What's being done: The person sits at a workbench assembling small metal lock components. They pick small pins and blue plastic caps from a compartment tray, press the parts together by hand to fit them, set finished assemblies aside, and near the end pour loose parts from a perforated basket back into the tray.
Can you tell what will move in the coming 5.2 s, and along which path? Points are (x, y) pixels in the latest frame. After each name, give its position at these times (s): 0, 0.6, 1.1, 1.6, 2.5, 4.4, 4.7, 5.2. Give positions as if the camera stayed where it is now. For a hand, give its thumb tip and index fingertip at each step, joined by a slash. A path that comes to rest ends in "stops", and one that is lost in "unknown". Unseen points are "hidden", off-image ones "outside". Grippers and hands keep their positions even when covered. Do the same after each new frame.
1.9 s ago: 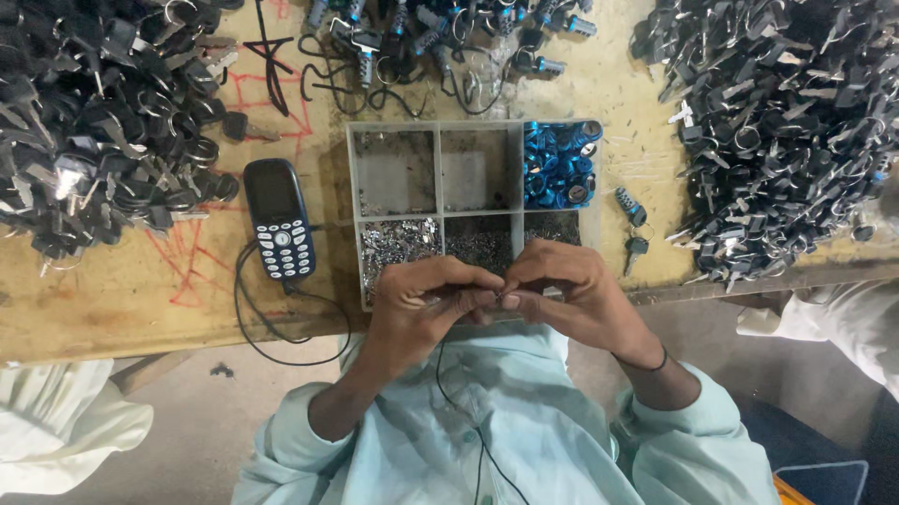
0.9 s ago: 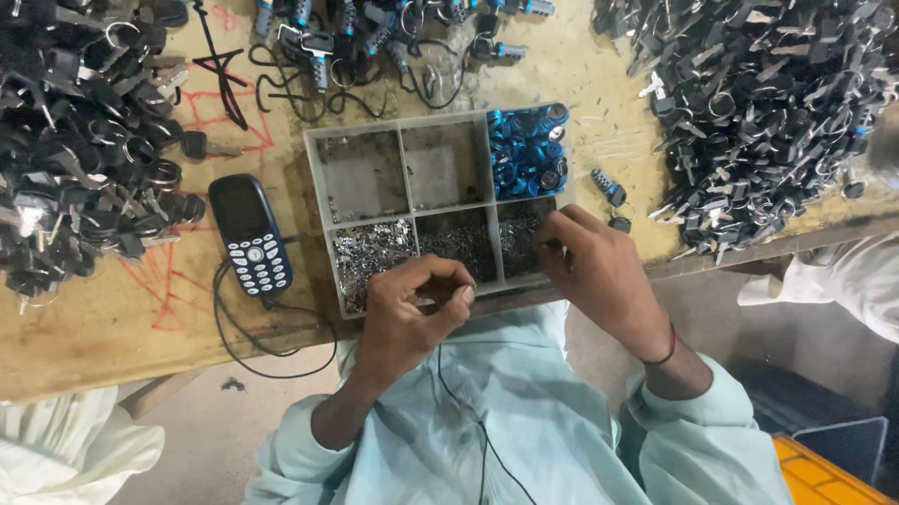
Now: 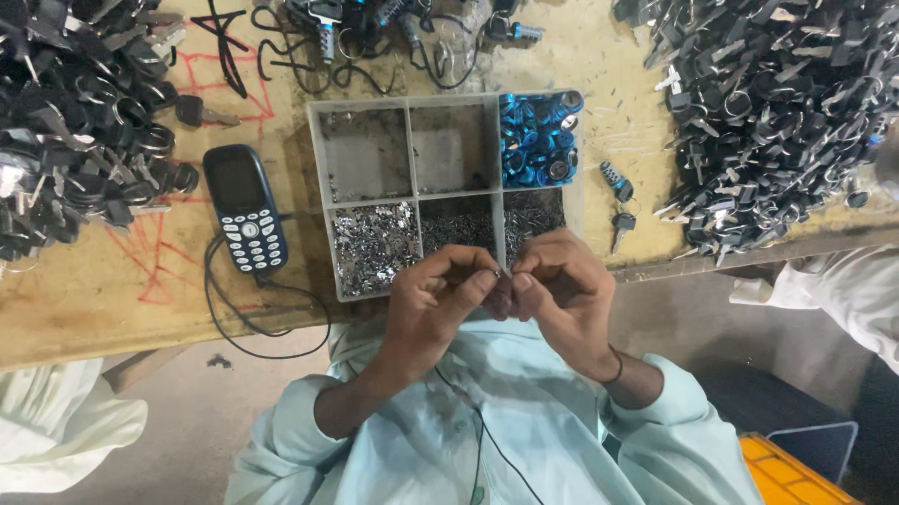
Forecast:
white perforated plastic basket: hidden hidden hidden hidden hidden (457, 28) (370, 8) outside
batch of grey lock cylinders: hidden hidden hidden hidden hidden (437, 14) outside outside
tiny metal lock part: (503, 274) (497, 271) (486, 280) hidden hidden hidden hidden hidden
left hand: (485, 278)/(494, 270) (489, 280)/(490, 270) (479, 293)/(480, 289) (474, 274)/(479, 265) (468, 290)/(473, 277) (301, 166)/(246, 104) (292, 103)/(169, 58) (194, 7)/outside
right hand: (513, 279)/(519, 266) (508, 277)/(514, 267) (501, 301)/(498, 275) (596, 237)/(604, 228) (734, 236)/(731, 242) unknown

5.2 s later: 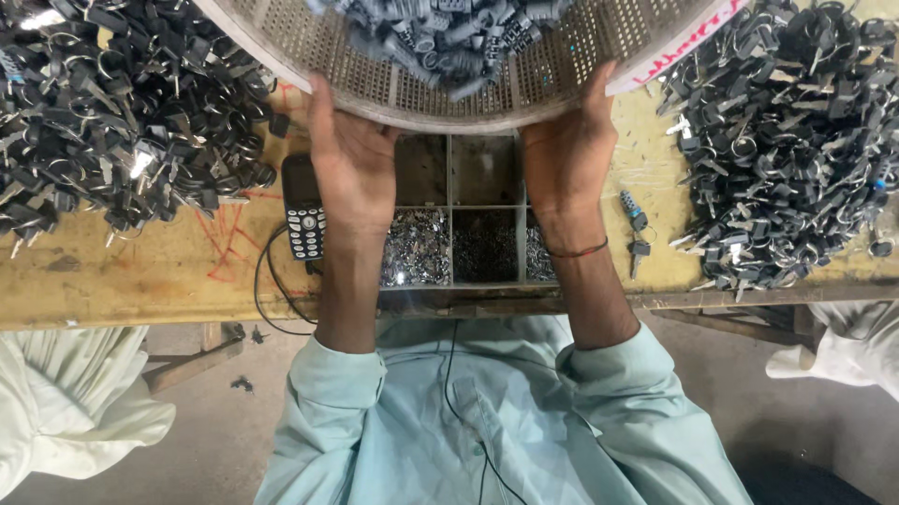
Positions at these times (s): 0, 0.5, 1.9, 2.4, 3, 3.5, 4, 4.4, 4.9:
white perforated plastic basket: (471, 53) (459, 71) (466, 81) (455, 83) (431, 85) (433, 81) (453, 66) (461, 60) (464, 57)
batch of grey lock cylinders: (447, 35) (446, 71) (447, 95) (432, 115) (425, 130) (424, 138) (433, 140) (442, 170) (442, 170)
left hand: (309, 57)/(326, 11) (292, 80)/(319, 34) (300, 83)/(330, 37) (299, 87)/(315, 36) (315, 96)/(311, 50) (306, 68)/(314, 41) (321, 48)/outside (318, 34)/outside (337, 55)/outside
right hand: (621, 40)/(580, 2) (598, 53)/(569, 22) (634, 72)/(581, 29) (633, 66)/(582, 23) (634, 71)/(584, 30) (644, 43)/outside (657, 25)/outside stops

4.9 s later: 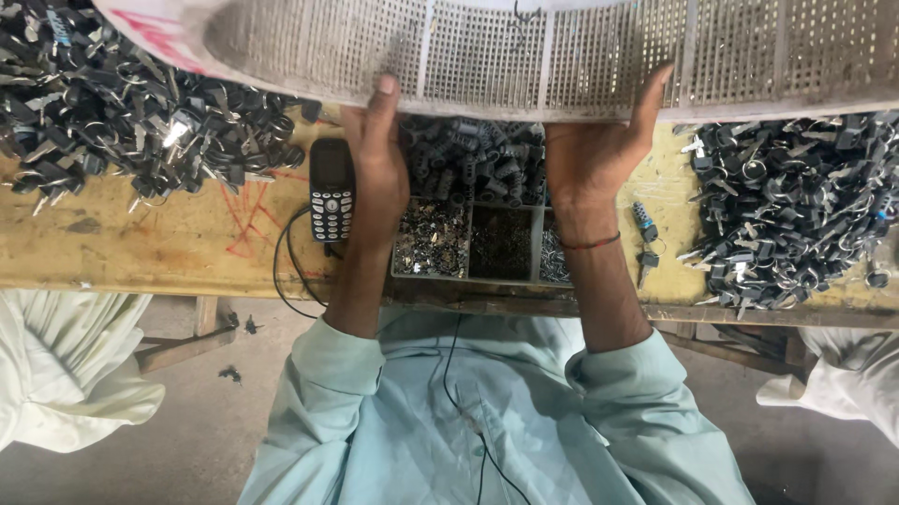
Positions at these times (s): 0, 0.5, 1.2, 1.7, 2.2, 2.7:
white perforated plastic basket: (513, 56) (532, 61) (855, 72) outside outside outside
batch of grey lock cylinders: (471, 160) (471, 160) (471, 160) (471, 160) (456, 134) (475, 145)
left hand: (388, 45)/outside (408, 78)/(405, 68) (401, 68)/(438, 49) (450, 126)/(455, 110) (476, 173)/(472, 134) (454, 165)/(461, 112)
right hand: (694, 40)/outside (683, 101)/(631, 52) outside outside (485, 160)/(485, 121) (513, 154)/(507, 108)

